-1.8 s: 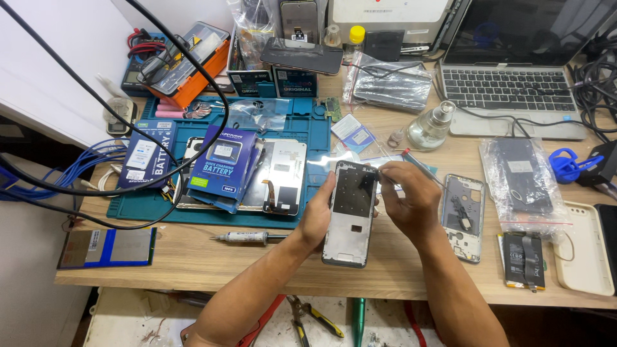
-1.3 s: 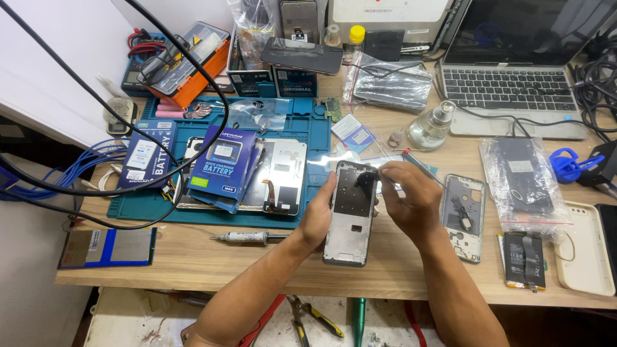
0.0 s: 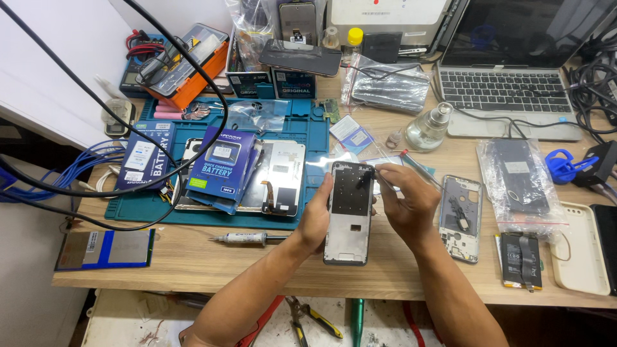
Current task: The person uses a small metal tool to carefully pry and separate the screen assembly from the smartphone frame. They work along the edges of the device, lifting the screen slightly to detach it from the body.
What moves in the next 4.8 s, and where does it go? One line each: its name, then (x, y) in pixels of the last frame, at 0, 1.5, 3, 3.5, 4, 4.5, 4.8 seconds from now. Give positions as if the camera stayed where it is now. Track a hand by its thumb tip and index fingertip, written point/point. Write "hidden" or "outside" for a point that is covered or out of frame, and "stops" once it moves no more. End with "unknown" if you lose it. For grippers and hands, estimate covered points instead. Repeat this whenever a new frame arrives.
smartphone frame: (349, 214) (351, 214) (352, 213) (353, 215) (345, 200) (358, 209) (363, 224)
small metal pry tool: (381, 171) (381, 172) (401, 163) (401, 164) (404, 163) (397, 170) (392, 168)
left hand: (330, 187)/(364, 183) (335, 187)/(367, 183) (331, 188)/(363, 181) (333, 182)/(367, 182) (315, 172)/(355, 170) (331, 184)/(357, 170) (345, 190)/(372, 188)
right hand: (376, 176)/(378, 182) (379, 178)/(378, 184) (390, 173)/(392, 173) (392, 171)/(394, 171) (393, 171)/(396, 171) (385, 175)/(386, 175) (383, 176)/(385, 176)

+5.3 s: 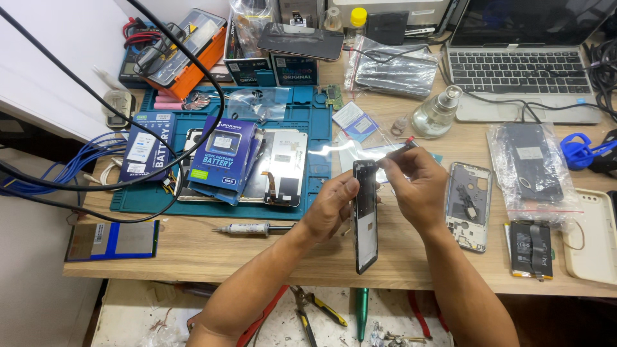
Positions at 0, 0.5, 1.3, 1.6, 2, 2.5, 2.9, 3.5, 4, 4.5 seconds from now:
smartphone frame: (365, 216) (364, 216) (360, 214) (360, 213) (362, 214) (355, 210) stops
left hand: (358, 185)/(379, 182) (356, 183)/(378, 184) (350, 172)/(376, 189) (349, 177)/(375, 194) (352, 175)/(377, 191) (343, 167)/(375, 183) (342, 166)/(372, 184) (343, 169)/(372, 183) stops

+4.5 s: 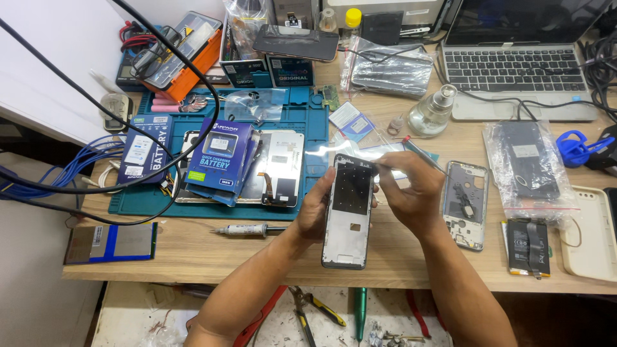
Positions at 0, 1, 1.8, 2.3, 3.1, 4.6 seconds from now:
smartphone frame: (348, 212) (352, 214) (368, 216) (383, 215) (371, 185) (365, 184)
small metal pry tool: (383, 166) (385, 166) (390, 162) (396, 162) (405, 162) (402, 161)
left hand: (337, 173)/(369, 181) (339, 178)/(371, 181) (351, 191)/(377, 187) (366, 212)/(378, 171) (349, 215)/(349, 153) (353, 214)/(347, 149)
right hand: (380, 166)/(381, 169) (381, 167)/(381, 173) (384, 166)/(389, 169) (380, 169)/(383, 170) (396, 169)/(400, 166) (392, 167)/(395, 166)

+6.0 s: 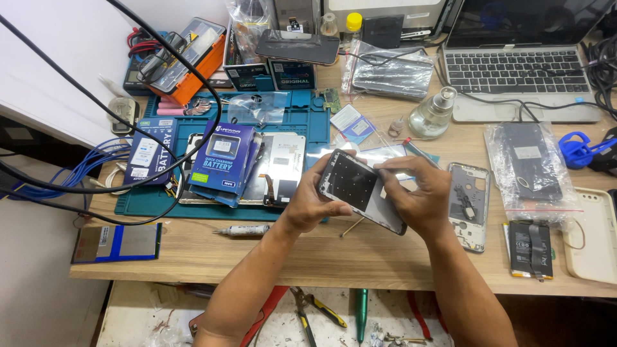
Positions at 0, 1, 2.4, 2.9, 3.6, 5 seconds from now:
smartphone frame: (365, 192) (379, 214) (378, 218) (378, 215) (372, 205) (374, 211)
left hand: (355, 218)/(354, 155) (369, 235)/(377, 181) (371, 232)/(376, 183) (373, 232)/(376, 177) (366, 227)/(364, 169) (372, 235)/(373, 174)
right hand: (383, 173)/(387, 172) (375, 173)/(379, 173) (372, 175)/(374, 180) stops

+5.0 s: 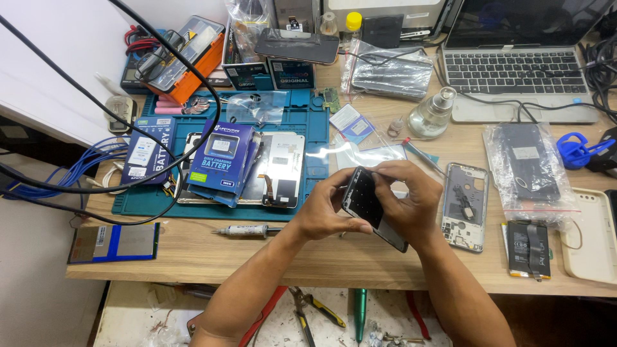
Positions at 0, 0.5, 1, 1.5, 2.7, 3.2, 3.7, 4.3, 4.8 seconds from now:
smartphone frame: (374, 211) (374, 212) (374, 209) (373, 207) (368, 200) (370, 201) (370, 203) (371, 204) (375, 209)
left hand: (372, 235)/(373, 174) (372, 236)/(373, 174) (371, 234)/(371, 173) (367, 233)/(366, 171) (363, 229)/(361, 166) (364, 228)/(362, 167) (364, 229)/(362, 168) (365, 231)/(364, 171) (372, 236)/(371, 175)

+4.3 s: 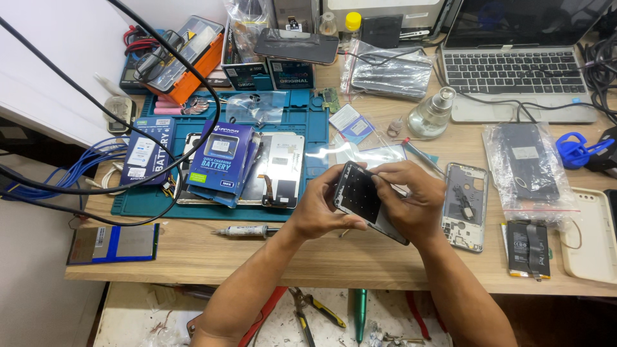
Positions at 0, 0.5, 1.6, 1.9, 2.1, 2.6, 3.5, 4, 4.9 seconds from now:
smartphone frame: (371, 204) (376, 210) (352, 172) (352, 174) (352, 174) (352, 176) (345, 204) (344, 205) (349, 217)
small metal pry tool: (380, 173) (382, 176) (420, 166) (422, 165) (412, 158) (404, 153) (400, 158) (381, 170) (368, 171)
left hand: (366, 232)/(365, 172) (373, 236)/(372, 176) (337, 184)/(324, 143) (337, 184)/(328, 143) (338, 184)/(329, 144) (337, 185)/(330, 145) (317, 185)/(349, 162) (322, 184)/(349, 164) (328, 182)/(359, 167)
right hand: (373, 178)/(377, 185) (373, 178)/(377, 188) (411, 167)/(411, 162) (408, 168)/(411, 167) (402, 170)/(405, 164) (397, 167)/(394, 157) (398, 170)/(395, 163) (387, 175)/(381, 166) (372, 175)/(364, 171)

